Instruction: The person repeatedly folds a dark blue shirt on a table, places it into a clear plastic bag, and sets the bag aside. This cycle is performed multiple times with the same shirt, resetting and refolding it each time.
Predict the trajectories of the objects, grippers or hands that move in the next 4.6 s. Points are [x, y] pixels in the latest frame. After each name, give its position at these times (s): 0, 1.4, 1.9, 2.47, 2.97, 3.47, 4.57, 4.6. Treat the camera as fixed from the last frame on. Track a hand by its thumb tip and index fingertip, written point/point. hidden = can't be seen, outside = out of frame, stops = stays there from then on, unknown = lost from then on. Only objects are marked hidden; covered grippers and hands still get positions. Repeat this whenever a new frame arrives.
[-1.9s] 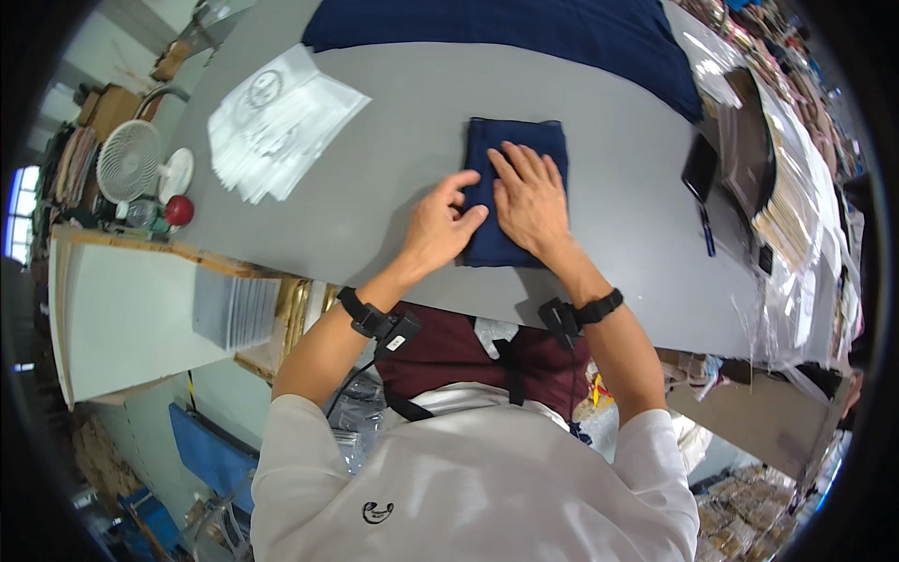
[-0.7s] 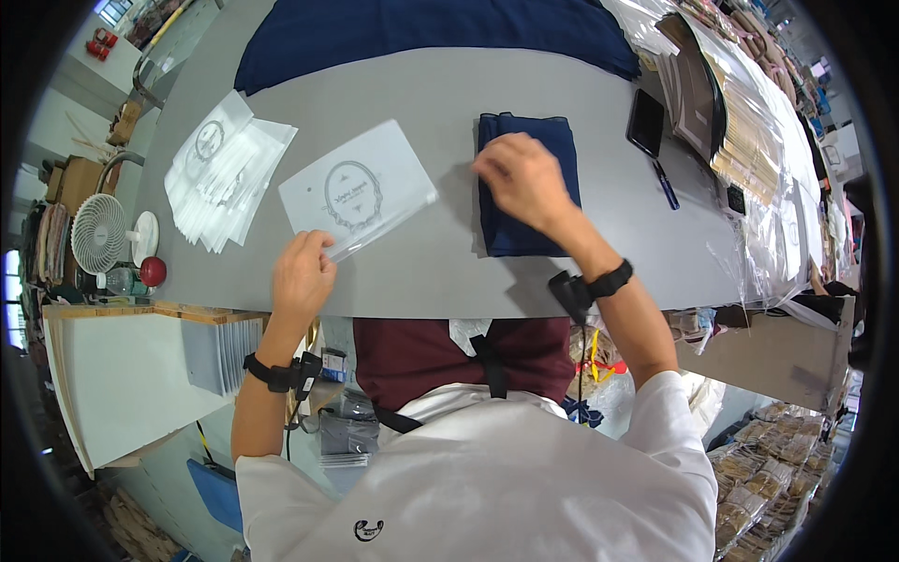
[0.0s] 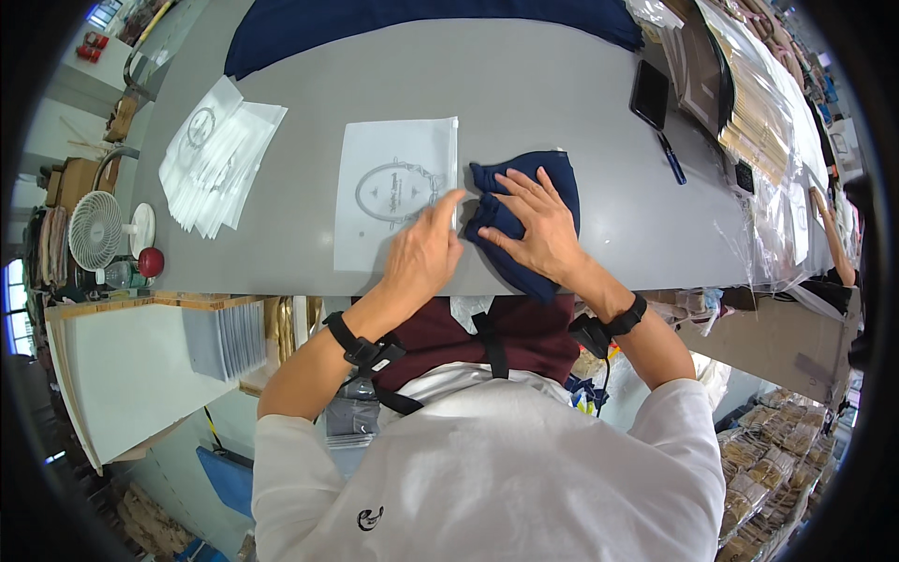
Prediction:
dark blue shirt: [528, 222] [418, 213] [388, 199] [379, 207] [375, 207] [373, 213] [386, 233] [387, 236]
clear plastic bag: [396, 194] [385, 196] [369, 206] [363, 212] [360, 213] [352, 221] [363, 243] [368, 244]
left hand: [452, 233]/[463, 202] [396, 261]/[395, 285] [399, 282]/[406, 298] [392, 288]/[400, 304] [390, 295]/[401, 310] [336, 229]/[327, 214] [395, 171]/[392, 162] [401, 206]/[401, 201]
right hand: [484, 237]/[494, 190] [370, 208]/[389, 145] [354, 217]/[356, 159] [366, 244]/[324, 238] [394, 286]/[363, 274] [383, 241]/[373, 175] [426, 292]/[442, 304] [430, 294]/[445, 305]

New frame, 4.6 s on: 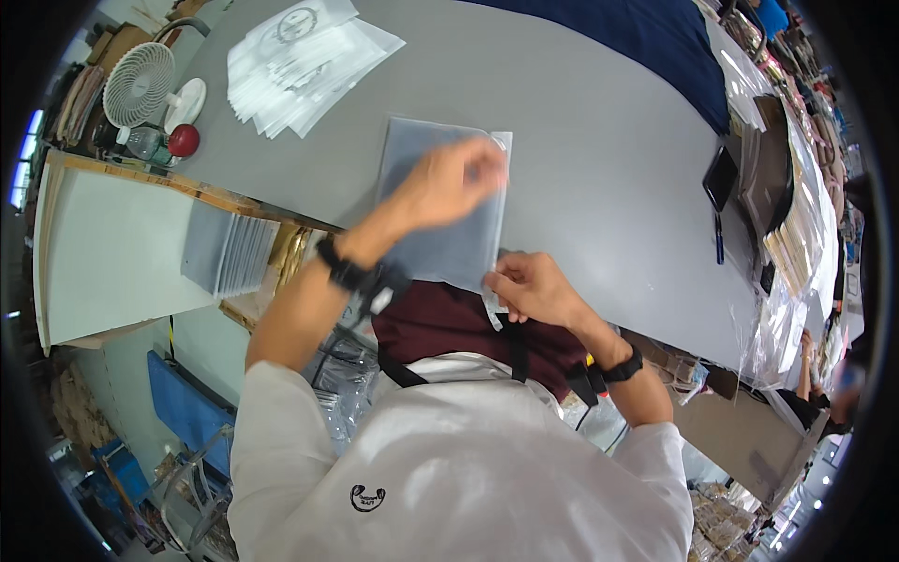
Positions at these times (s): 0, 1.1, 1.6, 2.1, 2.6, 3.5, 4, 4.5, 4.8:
dark blue shirt: [444, 207] [192, 242] outside outside outside [569, 24] [600, 35] [604, 22] [645, 78]
clear plastic bag: [444, 207] [203, 240] stops
dark blue shirt: hidden hidden outside outside outside [569, 24] [600, 35] [604, 22] [645, 78]
left hand: [497, 184]/[494, 178] [214, 238]/[205, 230] [213, 179]/[211, 165] outside outside [545, 88]/[559, 48] [576, 8]/outside unknown
right hand: [487, 278]/[494, 294] [516, 291]/[516, 291] [545, 253]/[541, 248] [573, 157]/[570, 158] [538, 34]/[544, 12] [789, 161]/[789, 148] [695, 210]/[681, 201] [556, 135]/[555, 130] [791, 232]/[798, 211]

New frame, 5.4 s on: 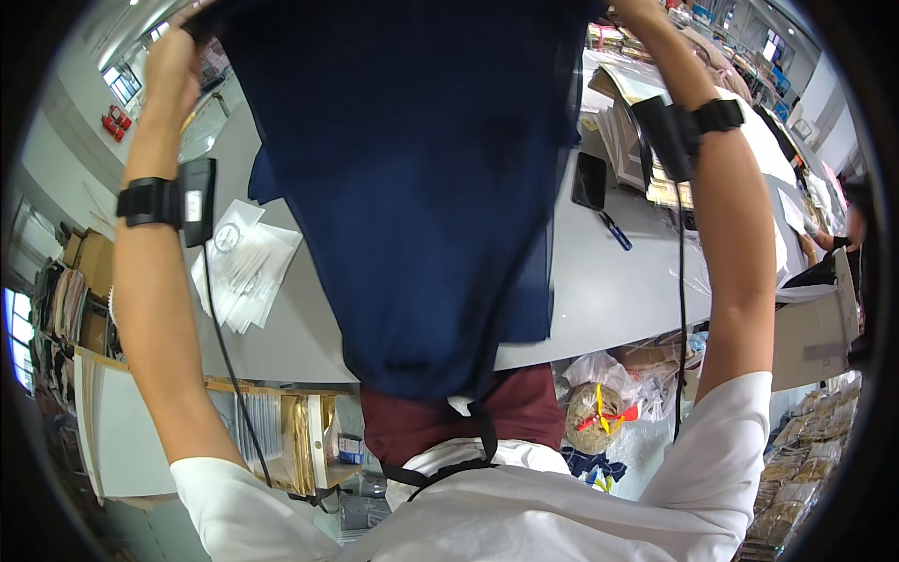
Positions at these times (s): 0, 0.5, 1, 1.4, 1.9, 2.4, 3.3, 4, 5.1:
dark blue shirt: [419, 183] [395, 275] [404, 266] [402, 244] [402, 241] [408, 279] [440, 251] [409, 260] [477, 263]
clear plastic bag: hidden hidden hidden hidden hidden hidden hidden [251, 251] [339, 281]
dark blue shirt: [419, 183] [395, 275] [404, 266] [402, 244] [402, 241] [408, 279] [440, 251] [409, 260] [477, 263]
left hand: [190, 18]/outside [101, 334]/[114, 322] [281, 302]/[294, 298] [301, 265]/[292, 257] [306, 333]/[303, 325] [279, 316]/[278, 316] [403, 255]/[396, 243] [393, 274]/[367, 250] [335, 330]/[336, 321]
right hand: outside [687, 249]/[688, 223] [511, 240]/[502, 232] [496, 199]/[493, 183] [532, 287]/[529, 278] [525, 227]/[520, 227] [505, 248]/[525, 246] [399, 287]/[402, 280] [360, 327]/[361, 320]

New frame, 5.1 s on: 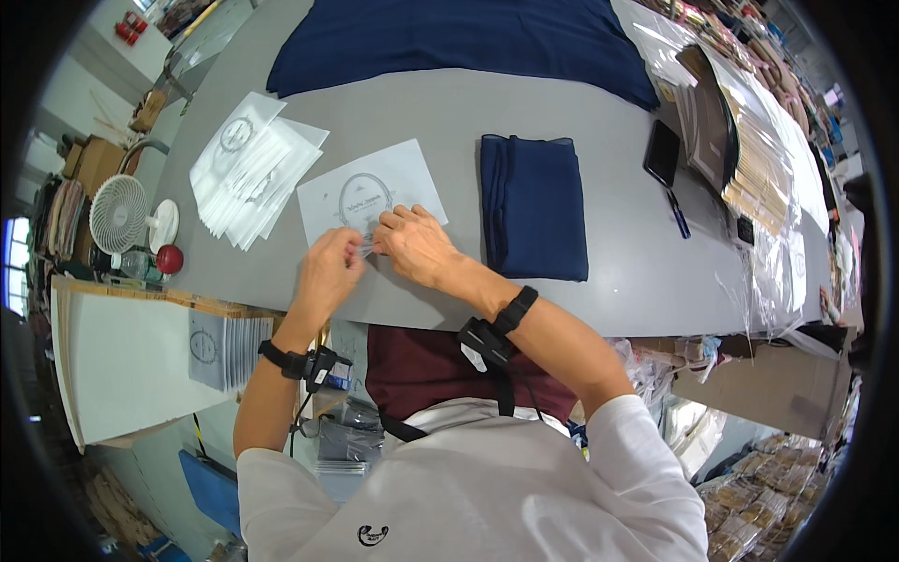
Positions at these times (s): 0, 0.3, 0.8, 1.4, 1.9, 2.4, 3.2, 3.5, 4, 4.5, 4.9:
dark blue shirt: [534, 207] [532, 208] [530, 262] [495, 250] [435, 269] [445, 249] [409, 239] [411, 255] [406, 254] stops
clear plastic bag: [371, 200] [366, 199] [418, 229] [398, 227] [390, 229] [405, 237] [376, 253] [384, 263] [390, 255] stops
dark blue shirt: [534, 207] [532, 208] [530, 262] [495, 250] [435, 269] [445, 249] [409, 239] [411, 255] [406, 254] stops
left hand: [351, 254]/[355, 244] [352, 262]/[356, 242] [458, 278]/[478, 247] [437, 213]/[431, 188] [419, 248]/[408, 246] [419, 302]/[419, 321] [424, 319]/[424, 343] [401, 262]/[390, 228] [393, 252]/[388, 228] [448, 188]/[444, 187] [440, 178]/[436, 176]
right hand: [382, 254]/[385, 246] [514, 178]/[511, 165] [485, 290]/[494, 233] [440, 269]/[444, 215] [393, 291]/[391, 238] [417, 245]/[432, 185] [396, 293]/[393, 228] [424, 299]/[416, 230] [448, 246]/[448, 214] [456, 185]/[457, 199] [440, 210]/[446, 203]

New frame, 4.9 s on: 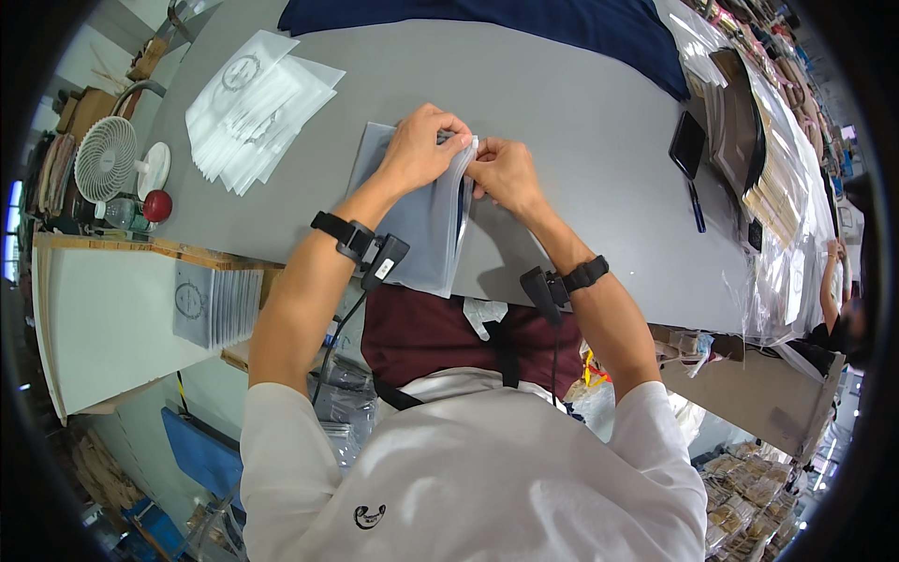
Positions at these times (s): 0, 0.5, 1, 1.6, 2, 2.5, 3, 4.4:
dark blue shirt: [414, 211] [406, 208] [420, 219] [415, 225] [412, 233] [407, 200] [407, 191] [192, 290]
clear plastic bag: [414, 211] [406, 208] [417, 222] [416, 228] [412, 240] [403, 203] [401, 195] [186, 294]
dark blue shirt: [414, 211] [406, 208] [420, 219] [415, 225] [412, 233] [407, 200] [407, 191] [192, 290]
left hand: [466, 132]/[460, 130] [449, 125]/[443, 125] [457, 156]/[453, 127] [427, 188]/[429, 158] [459, 144]/[454, 145] [438, 112]/[430, 107] [439, 197]/[431, 152] [203, 308]/[185, 305]
right hand: [461, 166]/[466, 159] [456, 163]/[460, 191] [463, 180]/[470, 205] [458, 135]/[459, 162] [464, 145]/[458, 176] [474, 245]/[475, 264] [473, 240]/[474, 263] [472, 262]/[476, 274]

